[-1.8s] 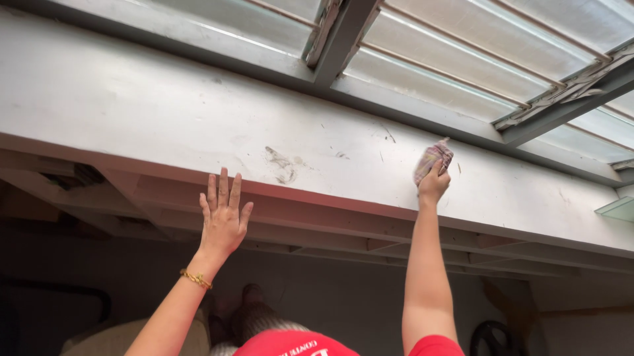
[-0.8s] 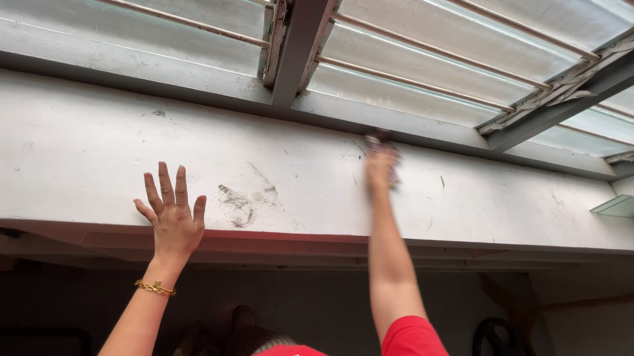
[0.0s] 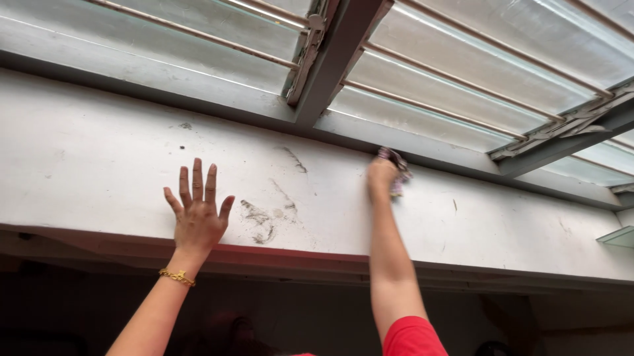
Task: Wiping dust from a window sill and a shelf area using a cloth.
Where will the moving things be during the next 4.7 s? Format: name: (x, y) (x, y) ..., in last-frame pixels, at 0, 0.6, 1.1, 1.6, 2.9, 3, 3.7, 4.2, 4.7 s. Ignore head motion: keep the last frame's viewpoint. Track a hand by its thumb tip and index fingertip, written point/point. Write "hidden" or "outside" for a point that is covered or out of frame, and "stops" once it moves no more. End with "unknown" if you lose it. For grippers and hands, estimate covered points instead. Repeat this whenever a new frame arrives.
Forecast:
purple plaid cloth: (395, 168) (379, 151) (264, 147) (383, 182) (414, 201) (404, 202) (361, 181) (346, 206) (314, 174)
left hand: (235, 198)/(212, 166) (205, 198)/(183, 168) (189, 206)/(168, 175) (232, 203)/(217, 172) (274, 207)/(262, 177) (282, 210)/(271, 180) (264, 224)/(252, 201) (277, 235)/(276, 218) (229, 199)/(230, 184)
right hand: (382, 155)/(380, 171) (388, 146)/(382, 150) (251, 150)/(257, 129) (412, 175)/(390, 163) (424, 195)/(409, 182) (404, 211)/(399, 195) (382, 178)/(362, 172) (350, 220)/(353, 200) (300, 169)/(312, 152)

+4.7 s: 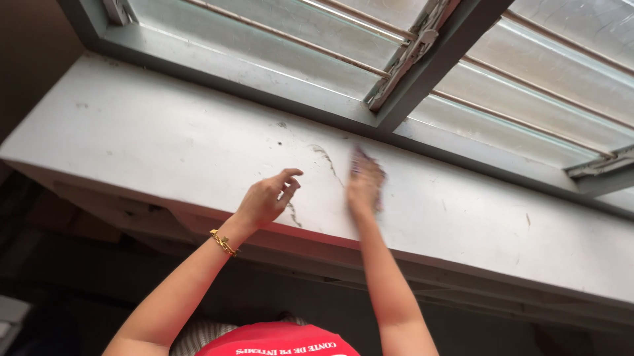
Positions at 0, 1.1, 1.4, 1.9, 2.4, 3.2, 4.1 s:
purple plaid cloth: (367, 173) (278, 118) (368, 138) (172, 107) (109, 103) (352, 203) (19, 133)
left hand: (297, 186)/(299, 173) (197, 161)/(195, 141) (160, 151)/(156, 131) (22, 152)/(20, 135) (4, 166)/(8, 151) (246, 181)/(248, 170) outside
right hand: (354, 167)/(367, 153) (285, 127)/(282, 123) (360, 136)/(370, 141) (160, 107)/(167, 94) (102, 112)/(106, 107) (346, 217)/(357, 196) (8, 150)/(20, 121)

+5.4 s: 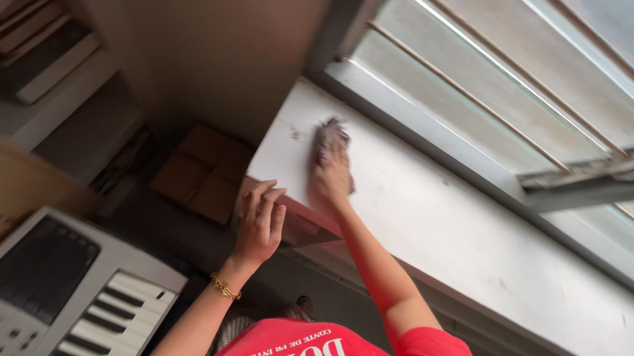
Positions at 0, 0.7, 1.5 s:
purple plaid cloth: (332, 144) (442, 202) (483, 190)
left hand: (283, 205)/(282, 189) (283, 179)/(278, 163) (285, 158)/(273, 128)
right hand: (320, 167)/(321, 158) (429, 211)/(431, 198) (487, 189)/(481, 179)

